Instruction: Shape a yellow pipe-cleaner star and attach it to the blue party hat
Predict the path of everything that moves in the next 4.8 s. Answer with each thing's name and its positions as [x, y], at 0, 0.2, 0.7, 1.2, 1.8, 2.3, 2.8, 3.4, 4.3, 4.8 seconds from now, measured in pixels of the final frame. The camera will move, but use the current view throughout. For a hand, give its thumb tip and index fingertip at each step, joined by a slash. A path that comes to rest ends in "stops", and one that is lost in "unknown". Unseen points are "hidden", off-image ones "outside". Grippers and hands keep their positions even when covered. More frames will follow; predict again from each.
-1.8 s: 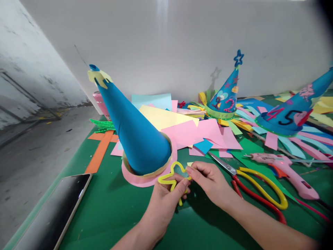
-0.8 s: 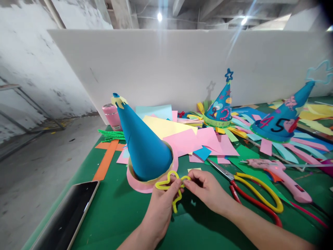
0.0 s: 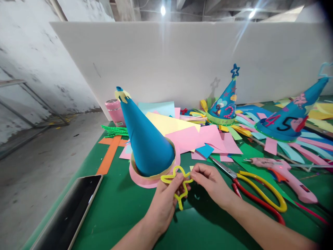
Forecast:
yellow pipe-cleaner star: [178, 183] [177, 179] [177, 178] [176, 177] [176, 175] [181, 176] [182, 176] [183, 175] [186, 179] [187, 174]
left hand: [184, 174]/[185, 178] [189, 180]/[187, 185] [188, 180]/[188, 187] [189, 180]/[187, 188] [188, 179]/[187, 182] [186, 176]/[187, 182] [188, 180]/[187, 183] [186, 177]/[188, 181] [177, 169]/[181, 175] [184, 175]/[186, 177]

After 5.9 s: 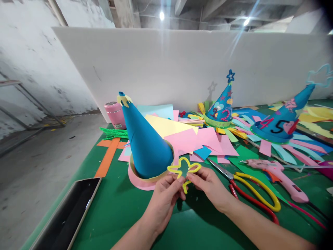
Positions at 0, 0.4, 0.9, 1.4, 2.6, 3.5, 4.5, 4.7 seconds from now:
left hand: [185, 178]/[187, 183] [186, 182]/[188, 187] [188, 184]/[188, 190] [190, 184]/[191, 192] [185, 180]/[184, 187] [190, 188]/[188, 192] [184, 184]/[181, 189] [183, 183]/[180, 188]
right hand: [188, 175]/[189, 182] [187, 178]/[188, 182] [188, 181]/[190, 186] [189, 175]/[190, 183] [185, 177]/[187, 182] [188, 186]/[195, 192] [187, 185]/[183, 185] [187, 185]/[185, 183]

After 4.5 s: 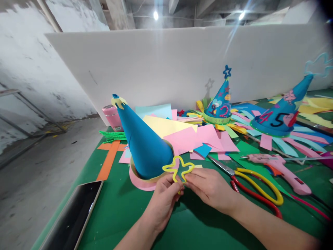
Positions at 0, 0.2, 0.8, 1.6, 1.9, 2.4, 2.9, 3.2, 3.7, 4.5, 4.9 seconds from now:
yellow pipe-cleaner star: [178, 169] [180, 169] [180, 169] [178, 170] [177, 170] [177, 170] [178, 169] [178, 170] [182, 167] [187, 180] [188, 181]
left hand: [184, 183]/[182, 188] [183, 182]/[181, 187] [184, 183]/[182, 188] [183, 184]/[180, 192] [184, 184]/[181, 190] [184, 181]/[181, 188] [186, 180]/[183, 186] [188, 182]/[185, 190] [181, 175]/[181, 175] [189, 183]/[187, 188] [189, 184]/[185, 194]
right hand: [188, 183]/[184, 184] [188, 183]/[185, 182] [188, 185]/[181, 182] [190, 188]/[181, 183] [190, 188]/[181, 184] [189, 187]/[180, 184] [187, 179]/[185, 185] [187, 180]/[189, 189] [190, 172]/[195, 183] [191, 179]/[186, 180] [190, 181]/[187, 182]

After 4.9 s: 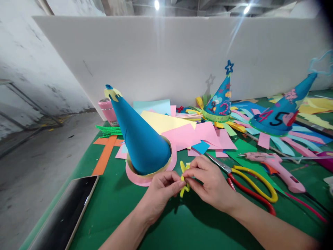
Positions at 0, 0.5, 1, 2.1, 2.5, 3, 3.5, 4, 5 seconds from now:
yellow pipe-cleaner star: [184, 178] [185, 178] [184, 176] [179, 167] [177, 166] [180, 167] [180, 169] [178, 167] [173, 167]
left hand: [186, 182]/[181, 190] [186, 182]/[181, 190] [184, 180]/[183, 183] [174, 172]/[178, 178] [177, 177]/[179, 182] [177, 181]/[179, 185] [176, 182]/[178, 185] [172, 175]/[174, 182] [169, 173]/[172, 177]
right hand: [187, 178]/[183, 179] [188, 179]/[185, 183] [189, 182]/[180, 182] [180, 169]/[176, 176] [172, 167]/[175, 177] [173, 171]/[177, 183] [175, 174]/[177, 184] [176, 170]/[174, 179] [173, 181]/[171, 187]

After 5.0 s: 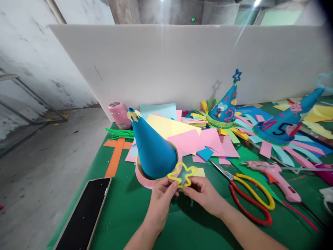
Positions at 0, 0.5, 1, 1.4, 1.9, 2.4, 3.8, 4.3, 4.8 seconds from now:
yellow pipe-cleaner star: [182, 175] [181, 179] [180, 181] [178, 181] [178, 180] [178, 181] [177, 182] [176, 179] [178, 187]
left hand: [179, 181]/[181, 184] [180, 182]/[181, 185] [188, 188]/[187, 190] [186, 188]/[185, 194] [182, 186]/[183, 188] [181, 184]/[179, 188] [180, 184]/[182, 188] [182, 183]/[184, 187] [182, 183]/[181, 184]
right hand: [183, 189]/[181, 194] [186, 183]/[187, 187] [187, 178]/[190, 187] [185, 183]/[185, 188] [184, 183]/[187, 192] [184, 186]/[184, 197] [183, 185]/[180, 195] [184, 179]/[183, 185] [185, 182]/[183, 183]

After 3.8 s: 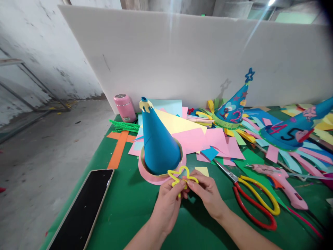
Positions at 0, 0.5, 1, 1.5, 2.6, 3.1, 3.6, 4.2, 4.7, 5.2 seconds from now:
yellow pipe-cleaner star: [182, 178] [182, 175] [183, 183] [182, 182] [183, 185] [186, 186] [182, 177] [188, 175] stops
right hand: [189, 182]/[185, 191] [190, 176]/[188, 182] [191, 179]/[189, 180] [184, 186]/[185, 175] [187, 186]/[189, 174] [190, 178]/[191, 182] [191, 177]/[193, 181] [192, 175]/[193, 179] [188, 180]/[188, 184] [190, 178]/[190, 181]

